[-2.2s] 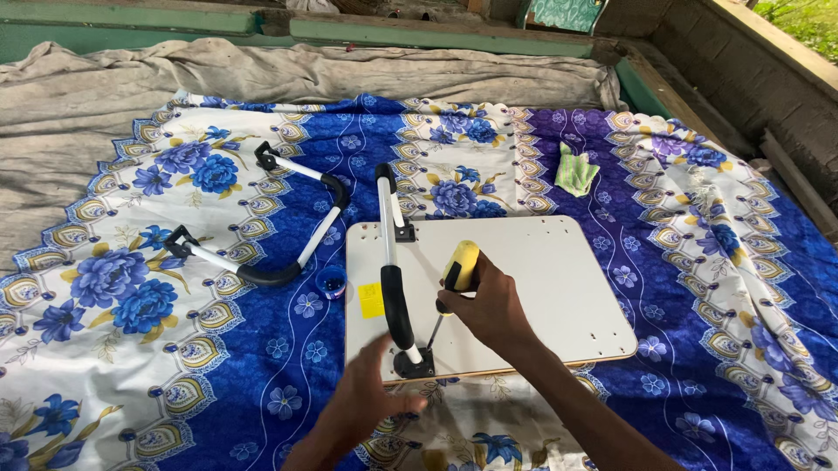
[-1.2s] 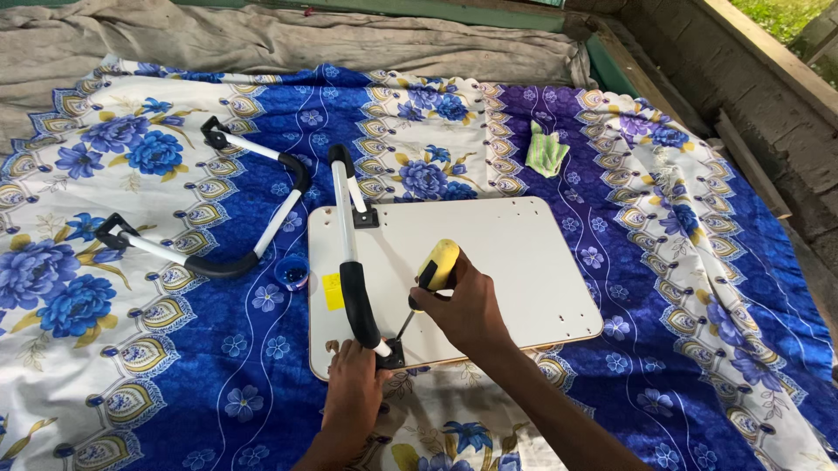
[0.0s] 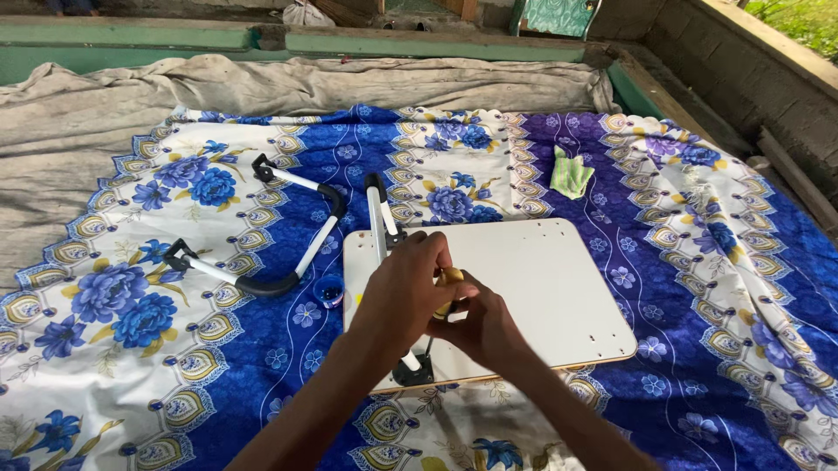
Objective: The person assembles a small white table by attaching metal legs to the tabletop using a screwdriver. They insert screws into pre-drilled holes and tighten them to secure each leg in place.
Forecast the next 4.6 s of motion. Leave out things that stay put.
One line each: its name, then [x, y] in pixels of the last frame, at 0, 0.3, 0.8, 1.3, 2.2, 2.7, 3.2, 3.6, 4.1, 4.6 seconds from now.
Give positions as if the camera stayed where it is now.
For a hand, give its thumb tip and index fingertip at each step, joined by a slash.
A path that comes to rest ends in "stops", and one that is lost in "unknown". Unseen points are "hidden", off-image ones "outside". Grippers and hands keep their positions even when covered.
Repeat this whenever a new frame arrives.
yellow and black screwdriver: [443, 305] [443, 302] [441, 299] [440, 301] [437, 299] [447, 300] [449, 280] [443, 274] [439, 281] [445, 305]
left hand: [472, 293]/[444, 272] [472, 286]/[466, 270] [464, 280]/[449, 258] [464, 282]/[451, 256] [450, 271]/[465, 255] [469, 272]/[447, 249] [441, 225]/[426, 223] [415, 218]/[401, 217] [446, 220]/[426, 196] [464, 264]/[456, 248]
right hand: [474, 284]/[434, 280] [433, 320]/[450, 289] [433, 320]/[449, 287] [435, 311]/[443, 284] [444, 316]/[449, 291] [434, 317]/[444, 311] [465, 291]/[479, 313] [466, 240]/[480, 246] [444, 261]/[456, 252] [436, 293]/[464, 280]

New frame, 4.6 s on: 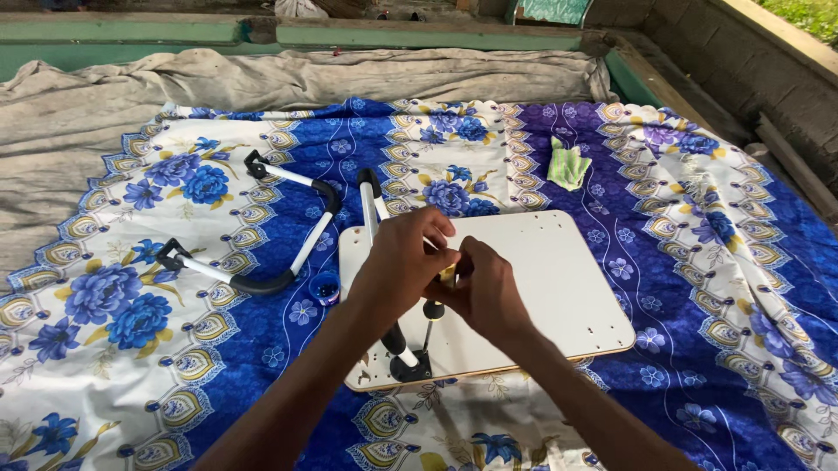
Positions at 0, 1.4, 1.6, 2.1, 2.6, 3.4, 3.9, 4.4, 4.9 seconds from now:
left hand: [456, 254]/[448, 238] [468, 278]/[456, 241] [460, 266]/[446, 256] [458, 274]/[456, 254] [466, 268]/[445, 261] [443, 271]/[457, 249] [447, 271]/[454, 254] [458, 267]/[449, 257] [454, 279]/[458, 261]
right hand: [429, 284]/[457, 270] [452, 269]/[439, 281] [424, 312]/[440, 301] [420, 320]/[442, 302] [429, 308]/[447, 300] [425, 315]/[437, 283] [427, 323]/[442, 276] [432, 306]/[451, 270] [432, 299]/[446, 271]

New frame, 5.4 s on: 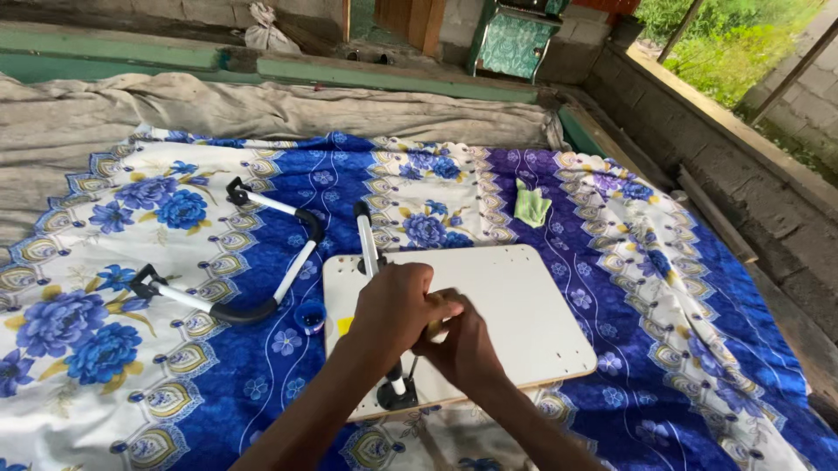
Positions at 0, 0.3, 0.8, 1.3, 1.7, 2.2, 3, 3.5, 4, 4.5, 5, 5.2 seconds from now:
yellow and black screwdriver: [428, 335] [419, 327] [424, 322] [427, 323] [428, 318] [430, 322] [428, 324] [439, 325] [435, 322] [432, 321] [427, 323] [427, 318]
left hand: [458, 304]/[416, 301] [441, 299]/[437, 278] [441, 297]/[430, 285] [451, 296]/[430, 286] [440, 293]/[439, 279] [453, 295]/[436, 285] [456, 300]/[450, 266] [464, 304]/[463, 258] [455, 297]/[457, 286] [456, 299]/[445, 270] [458, 291]/[442, 271] [446, 281]/[447, 276]
right hand: [442, 305]/[429, 305] [416, 323]/[422, 300] [418, 323]/[425, 302] [422, 329]/[426, 302] [420, 317]/[430, 296] [422, 320]/[429, 291] [413, 336]/[428, 319] [478, 300]/[444, 309] [426, 330]/[437, 309] [422, 321]/[439, 299] [416, 323]/[430, 304] [420, 329]/[436, 293]

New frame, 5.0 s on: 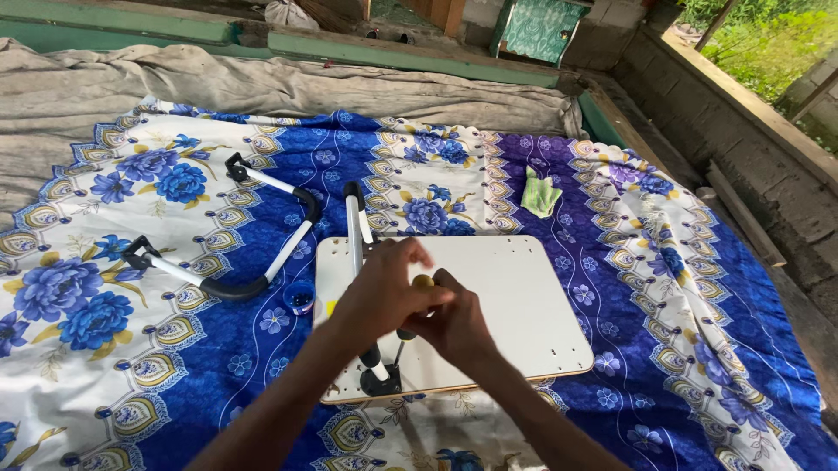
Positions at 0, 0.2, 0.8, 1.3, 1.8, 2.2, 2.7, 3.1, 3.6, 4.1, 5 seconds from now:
yellow and black screwdriver: [411, 318] [411, 312] [412, 313] [410, 315] [413, 312] [429, 322] [433, 317] [424, 312] [424, 319] [427, 318] [418, 330]
left hand: [444, 287]/[429, 264] [433, 275]/[434, 270] [425, 286]/[441, 274] [423, 286]/[439, 257] [419, 288]/[414, 235] [405, 286]/[423, 275] [457, 328]/[428, 285] [438, 311]/[419, 286] [438, 305]/[421, 285] [444, 312]/[435, 303] [445, 322]/[432, 315]
right hand: [400, 317]/[416, 297] [405, 323]/[424, 287] [409, 319]/[420, 292] [403, 321]/[412, 299] [410, 307]/[427, 254] [413, 306]/[452, 306] [416, 273]/[479, 322] [424, 306]/[424, 291] [419, 306]/[416, 294] [423, 306]/[420, 286] [402, 310]/[454, 322]

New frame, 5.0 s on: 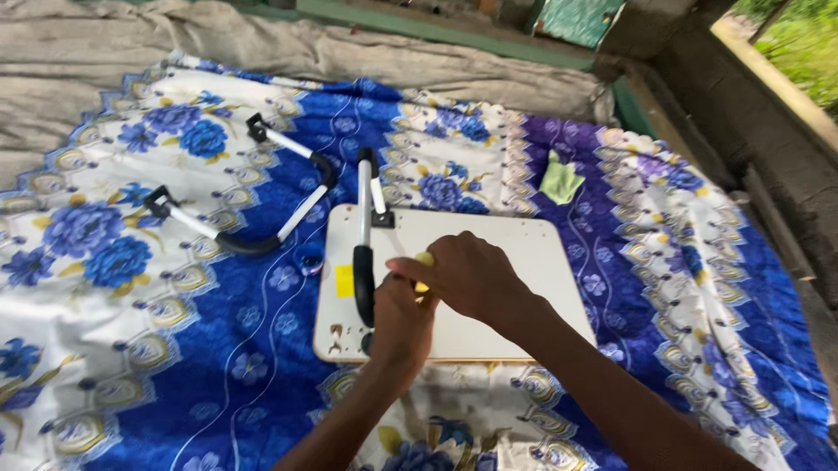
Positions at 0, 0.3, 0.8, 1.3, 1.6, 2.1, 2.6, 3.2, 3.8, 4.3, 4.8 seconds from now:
yellow and black screwdriver: [414, 290] [409, 290] [421, 278] [413, 273] stops
left hand: [441, 286]/[429, 278] [437, 282]/[423, 271] [443, 283]/[423, 262] [426, 272]/[419, 255] [430, 265]/[409, 238] [415, 275]/[408, 240] [415, 272]/[420, 213] [413, 283]/[420, 269] [419, 285]/[411, 255] [417, 297]/[406, 272] [409, 286]/[416, 250]
right hand: [399, 269]/[449, 287] [396, 280]/[400, 269] [414, 272]/[422, 261] [421, 245]/[424, 241] [408, 226]/[454, 250] [414, 247]/[449, 242] [409, 249]/[409, 240] [411, 246]/[434, 251] [416, 248]/[412, 237] [423, 262]/[410, 257] [412, 257]/[441, 247]

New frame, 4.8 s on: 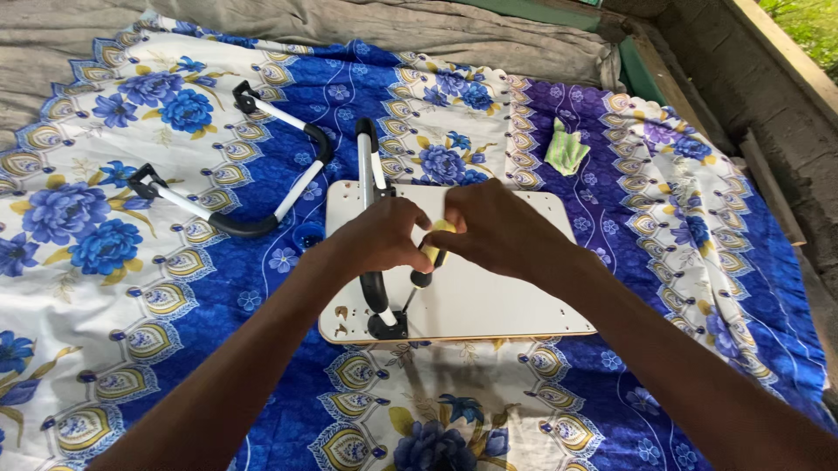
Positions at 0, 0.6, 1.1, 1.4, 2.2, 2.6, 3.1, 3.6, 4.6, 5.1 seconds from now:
left hand: [421, 271]/[426, 232] [421, 274]/[435, 234] [424, 269]/[431, 231] [423, 269]/[432, 236] [419, 274]/[433, 243] [430, 264]/[438, 232] [427, 263]/[435, 230] [427, 269]/[431, 229] [416, 242]/[427, 215] [413, 228]/[428, 209]
right hand: [426, 242]/[456, 230] [434, 245]/[460, 230] [438, 250]/[465, 239] [436, 249]/[464, 237] [415, 238]/[440, 232] [420, 242]/[430, 215] [432, 235]/[433, 213] [426, 237]/[431, 227] [426, 245]/[454, 242] [433, 247]/[425, 213]

